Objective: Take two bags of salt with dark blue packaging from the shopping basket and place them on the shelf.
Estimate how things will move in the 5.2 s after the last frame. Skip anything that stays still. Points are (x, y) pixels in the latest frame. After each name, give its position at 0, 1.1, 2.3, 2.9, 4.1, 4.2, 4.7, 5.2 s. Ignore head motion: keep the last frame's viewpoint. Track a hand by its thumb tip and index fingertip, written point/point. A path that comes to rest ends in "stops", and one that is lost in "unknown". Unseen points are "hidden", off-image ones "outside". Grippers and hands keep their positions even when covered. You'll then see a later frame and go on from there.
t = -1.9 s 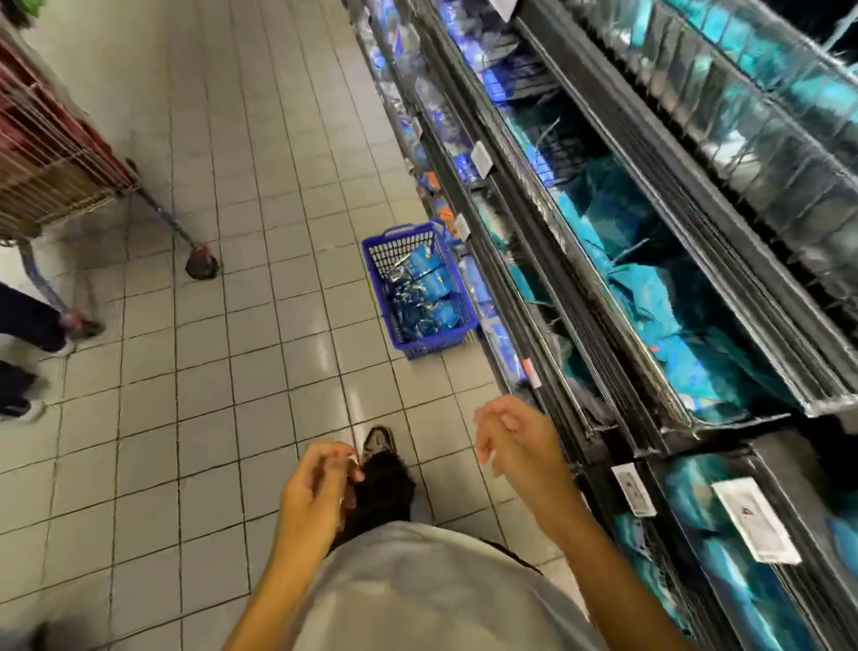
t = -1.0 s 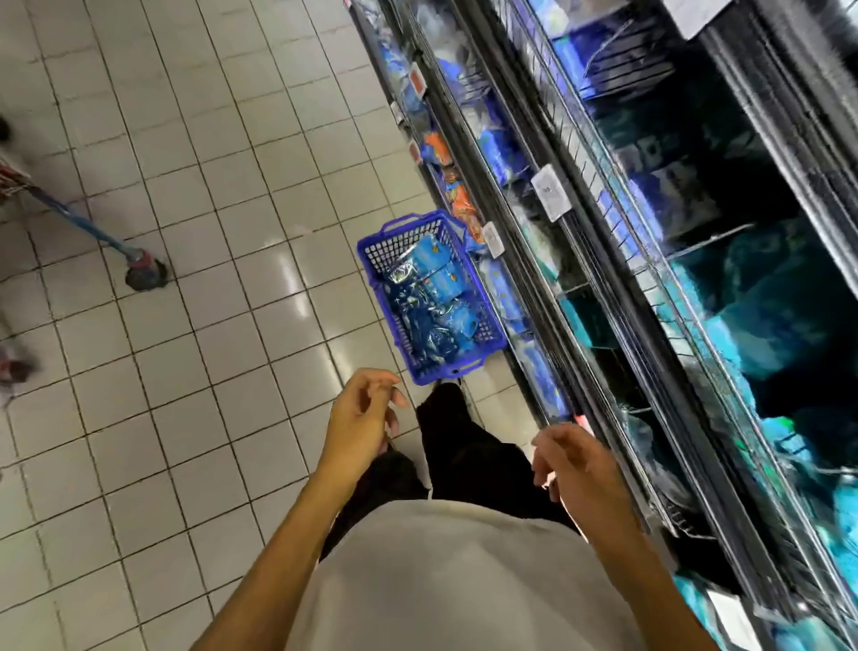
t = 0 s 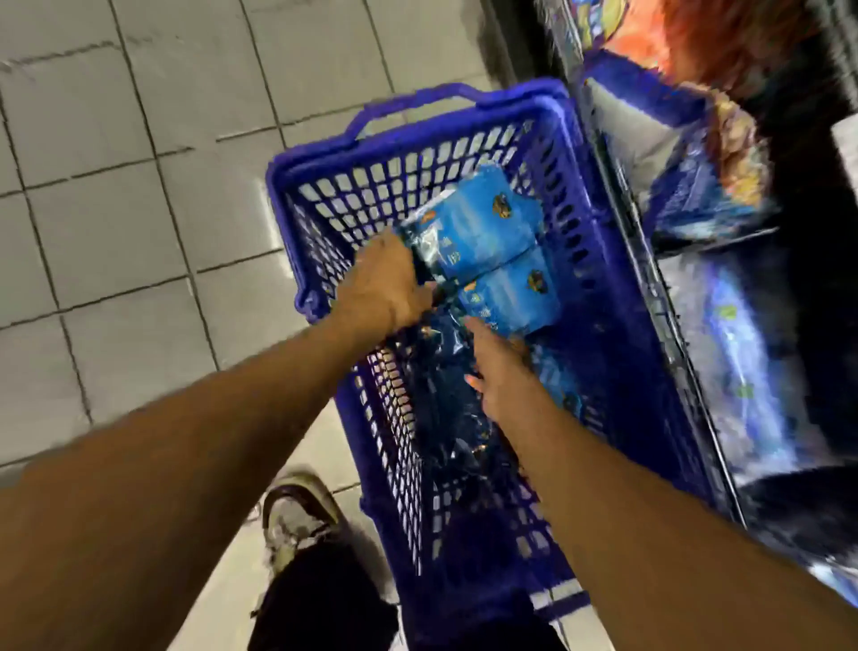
dark blue salt bag: (493, 303) (518, 306) hidden hidden hidden hidden hidden hidden
left hand: (432, 290)/(399, 257) (449, 300)/(440, 281) unknown
right hand: (461, 316)/(479, 327) (479, 304)/(492, 320) unknown

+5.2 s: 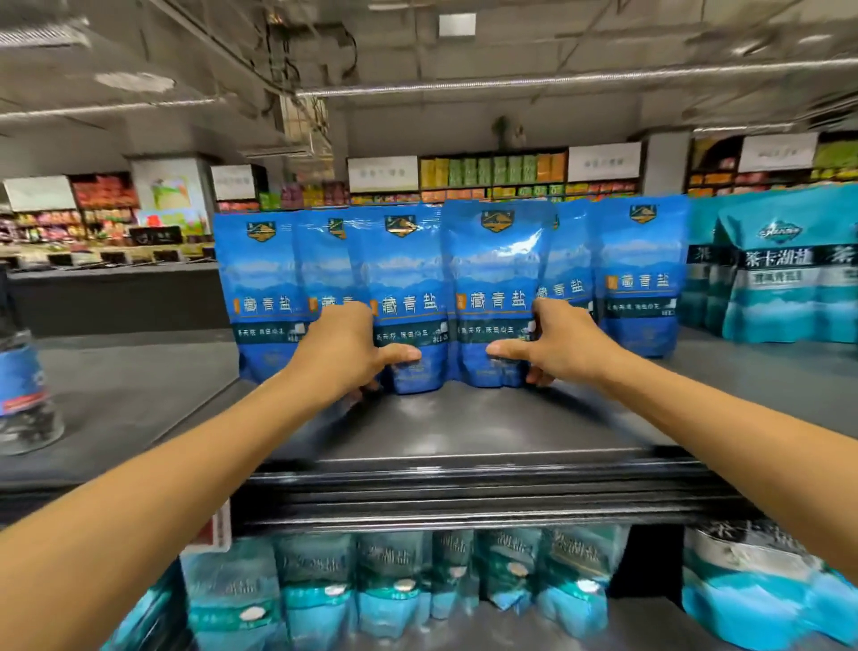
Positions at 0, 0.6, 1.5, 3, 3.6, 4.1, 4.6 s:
dark blue salt bag: (495, 293) (477, 291) (470, 308) stops
left hand: (421, 352)/(373, 357) (422, 340)/(366, 343) (186, 499)/(209, 545) unknown
right hand: (484, 349)/(516, 336) (470, 339)/(514, 324) (259, 546)/(269, 565) outside outside outside outside

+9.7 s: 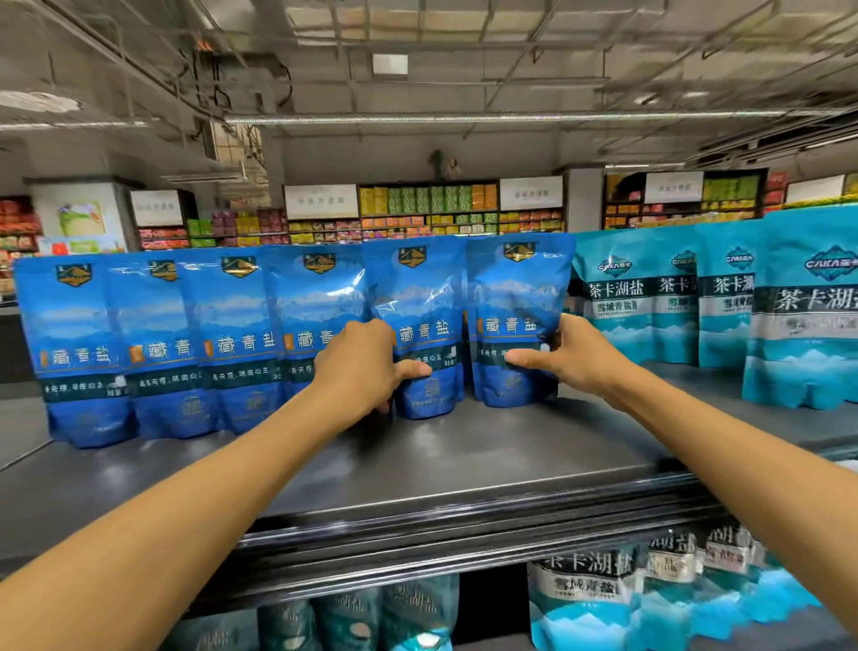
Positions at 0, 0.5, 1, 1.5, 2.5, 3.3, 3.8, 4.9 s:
left hand: (431, 364)/(383, 374) (418, 364)/(388, 373) (405, 368)/(378, 407) (267, 401)/(278, 425) unknown
right hand: (501, 356)/(506, 332) (495, 367)/(502, 350) (493, 357)/(546, 358) (276, 461)/(299, 470) unknown

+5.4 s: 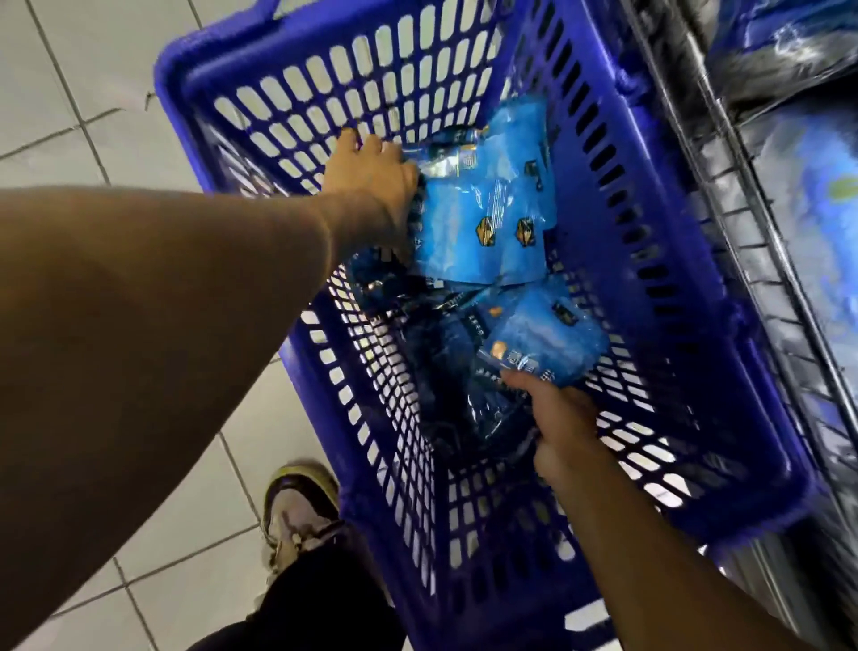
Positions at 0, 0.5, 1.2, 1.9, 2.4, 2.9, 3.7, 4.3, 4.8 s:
dark blue salt bag: (436, 228) (426, 266) hidden hidden hidden hidden hidden hidden hidden
dark blue salt bag: (523, 352) (531, 419) hidden hidden hidden hidden hidden hidden hidden
left hand: (414, 261)/(400, 177) (433, 301)/(423, 281) unknown
right hand: (496, 374)/(523, 373) (510, 422)/(537, 390) unknown

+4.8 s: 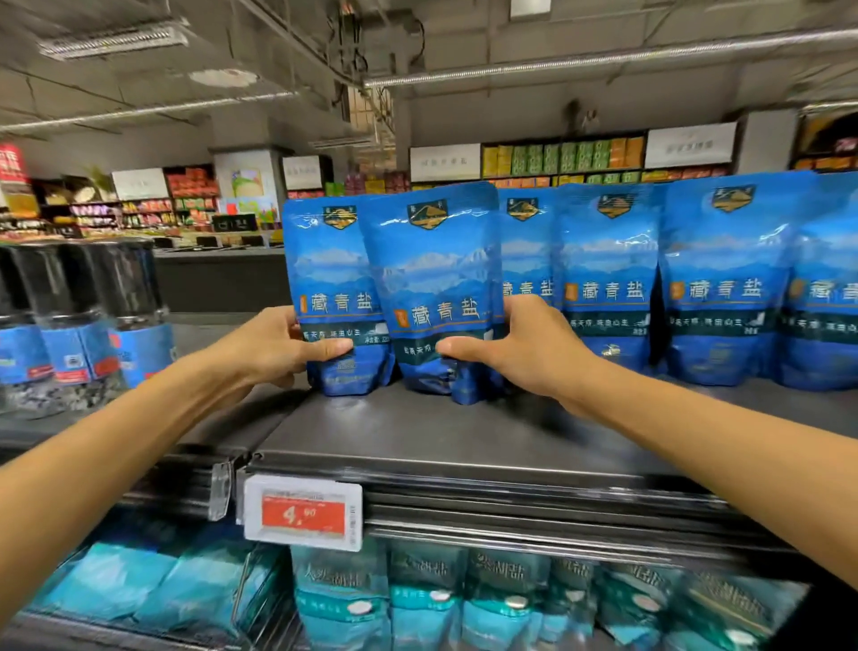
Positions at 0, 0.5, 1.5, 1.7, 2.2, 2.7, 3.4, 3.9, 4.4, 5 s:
dark blue salt bag: (338, 295) (344, 293) (353, 279) (353, 279) (353, 279) (353, 279) (353, 279) (353, 279) (353, 279) hidden
dark blue salt bag: (436, 289) (425, 288) (452, 281) (468, 264) (473, 280) (476, 267) (459, 287) (455, 288) (455, 290) hidden
left hand: (349, 341)/(348, 335) (364, 346)/(367, 328) (425, 388)/(411, 328) (414, 353)/(413, 323) (433, 363)/(406, 342) (419, 351)/(407, 358) (465, 382)/(424, 346) (464, 378)/(426, 348) (429, 350)/(404, 355) outside
right hand: (436, 342)/(469, 335) (432, 336)/(472, 340) (441, 320)/(447, 320) (454, 304)/(454, 311) (462, 318)/(460, 325) (468, 316)/(468, 328) (460, 380)/(492, 360) (453, 351)/(476, 347) (480, 330)/(528, 368) outside

